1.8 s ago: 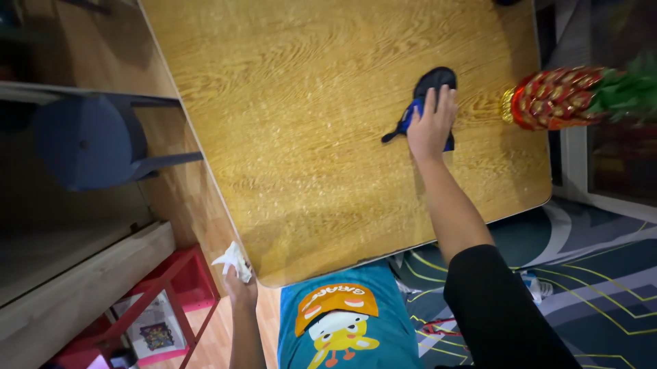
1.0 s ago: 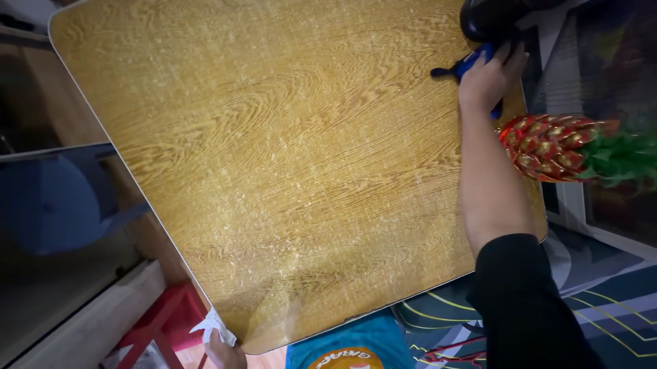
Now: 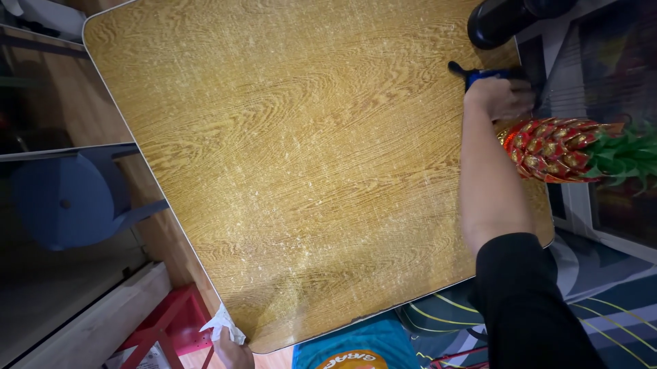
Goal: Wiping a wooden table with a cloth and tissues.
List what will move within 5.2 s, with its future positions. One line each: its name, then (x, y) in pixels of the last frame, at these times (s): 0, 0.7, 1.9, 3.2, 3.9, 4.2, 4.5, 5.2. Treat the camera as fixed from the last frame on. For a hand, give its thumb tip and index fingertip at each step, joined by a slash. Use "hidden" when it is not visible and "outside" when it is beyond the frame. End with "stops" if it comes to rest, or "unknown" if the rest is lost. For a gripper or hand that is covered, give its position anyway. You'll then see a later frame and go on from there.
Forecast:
black and blue cloth: (497, 84) (486, 94) (419, 158) (270, 338) (198, 267) (183, 231) (165, 177) (113, 28)
white tissue: (223, 324) (222, 324) (225, 326) (221, 339) (131, 333) (115, 329) (104, 304) (54, 183)
left hand: (223, 322)/(222, 310) (224, 321)/(223, 308) (225, 326)/(224, 316) (224, 340)/(216, 328) (130, 335)/(133, 325) (114, 327)/(122, 318) (103, 301)/(112, 294) (53, 182)/(64, 179)
right hand: (502, 78)/(534, 86) (473, 88)/(506, 82) (403, 154)/(435, 140) (259, 348)/(253, 323) (183, 267)/(186, 244) (169, 230)/(173, 207) (152, 176)/(157, 149) (96, 27)/outside

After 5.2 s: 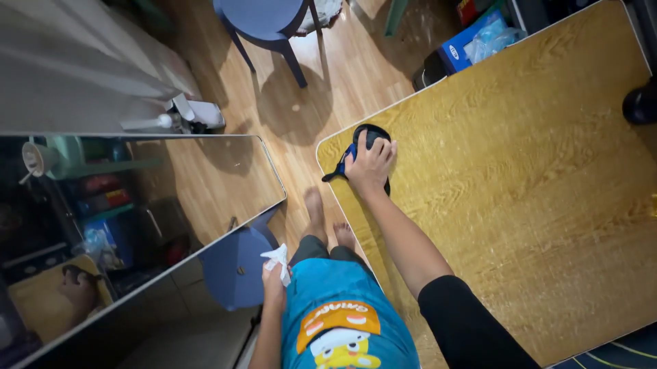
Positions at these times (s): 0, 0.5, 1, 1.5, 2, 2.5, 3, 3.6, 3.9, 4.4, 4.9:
black and blue cloth: (366, 154) (405, 117) (464, 82) (504, 73) (568, 65) (616, 45) (616, 8) (618, 19) (637, 47) (619, 33) (569, 6)
white tissue: (277, 260) (242, 183) (239, 126) (229, 57) (229, 29) outside outside outside outside outside outside
left hand: (279, 260)/(280, 256) (244, 183)/(245, 180) (241, 125)/(242, 124) (230, 57)/(232, 58) (236, 28)/(238, 33) outside outside outside outside outside outside
right hand: (350, 153)/(365, 129) (393, 107)/(417, 94) (459, 75)/(486, 71) (501, 65)/(528, 68) (570, 51)/(593, 67) (611, 32)/(637, 50) (607, 4)/(643, 1) (607, 13)/(634, 14) (634, 37)/outside (612, 25)/(640, 34) (549, 4)/outside

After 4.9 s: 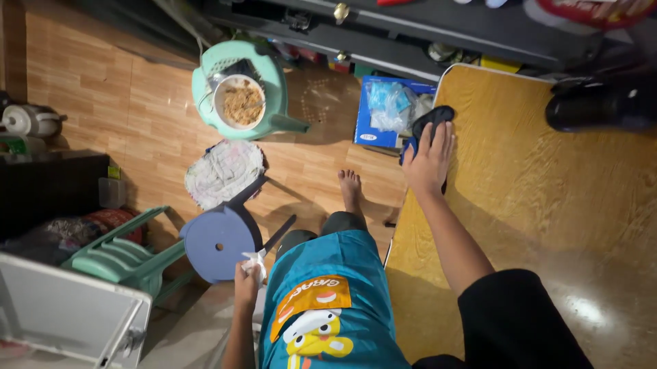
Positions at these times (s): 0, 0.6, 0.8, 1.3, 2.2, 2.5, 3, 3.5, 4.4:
black and blue cloth: (427, 137) (404, 223) (403, 231) (431, 236) outside outside outside outside outside
white tissue: (254, 263) (255, 322) (257, 344) outside outside outside outside outside outside
left hand: (256, 264)/(253, 262) (256, 321)/(251, 317) (261, 345)/(258, 340) outside/(276, 368) outside outside outside outside outside
right hand: (411, 146)/(430, 124) (390, 228)/(407, 213) (392, 236)/(408, 222) (425, 238)/(440, 223) outside/(380, 361) outside outside outside outside

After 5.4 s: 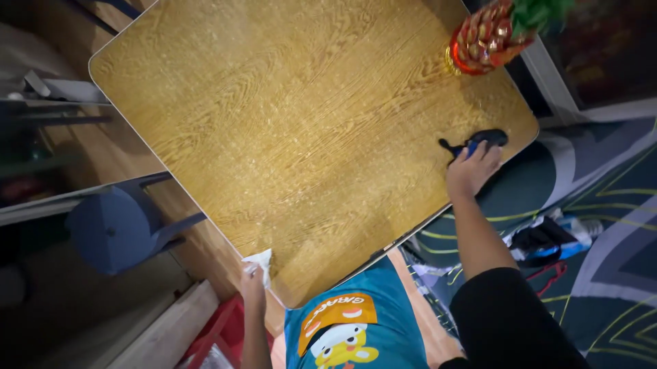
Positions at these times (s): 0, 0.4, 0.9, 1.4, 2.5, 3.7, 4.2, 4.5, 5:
black and blue cloth: (475, 150) (504, 111) (443, 111) (338, 146) (349, 235) (450, 181) (420, 33) (406, 38) (406, 38)
white tissue: (259, 264) (257, 265) (257, 266) (261, 268) (258, 266) (262, 265) (257, 270) (307, 239) (392, 226)
left hand: (260, 264)/(261, 262) (259, 261)/(258, 255) (258, 264)/(257, 254) (260, 266)/(258, 259) (254, 263)/(256, 254) (260, 261)/(257, 253) (261, 267)/(256, 257) (306, 243)/(301, 242) (382, 224)/(377, 219)
right hand: (464, 147)/(485, 137) (493, 113)/(514, 104) (434, 115)/(452, 102) (330, 153)/(341, 133) (354, 247)/(345, 234) (463, 153)/(443, 155) (463, 32)/(446, 28) (378, 171)/(375, 161) (397, 242)/(385, 213)

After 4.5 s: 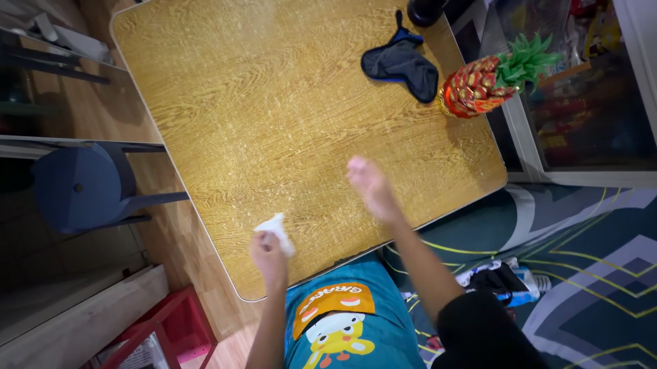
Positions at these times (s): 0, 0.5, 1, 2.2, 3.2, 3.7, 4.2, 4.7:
white tissue: (274, 232) (356, 231) (432, 185) (450, 192) (250, 283) (234, 278) (342, 220) (489, 156)
left hand: (272, 235)/(268, 233) (348, 229)/(344, 224) (290, 229)/(290, 224) (235, 284)/(227, 280) (227, 287)/(248, 274) (217, 291)/(236, 294) (222, 287)/(241, 270) (225, 289)/(235, 274)
right hand: (354, 177)/(353, 168) (357, 246)/(352, 215) (435, 193)/(440, 188) (438, 202)/(457, 187) (240, 310)/(244, 278) (228, 303)/(228, 274) (328, 239)/(334, 214) (472, 167)/(494, 146)

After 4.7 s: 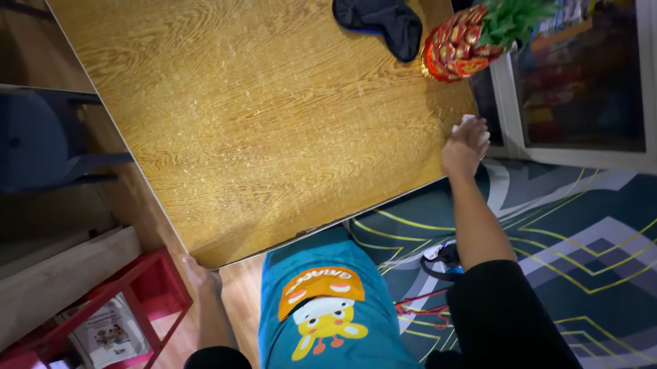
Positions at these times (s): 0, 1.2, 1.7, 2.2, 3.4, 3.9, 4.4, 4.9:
white tissue: (469, 128) (246, 175) (168, 201) (192, 165) (444, 92) (426, 99) (295, 106) (155, 203)
left hand: (183, 255)/(196, 240) (191, 246)/(211, 244) (184, 236)/(202, 230) (185, 235)/(201, 227) (182, 239)/(191, 234) (183, 238)/(191, 232) (188, 240)/(196, 234) (189, 241)/(201, 235)
right hand: (451, 140)/(476, 118) (232, 198)/(238, 167) (166, 229)/(157, 198) (189, 182)/(184, 169) (437, 89)/(452, 69) (410, 105)/(427, 89) (282, 118)/(289, 97) (157, 220)/(147, 198)

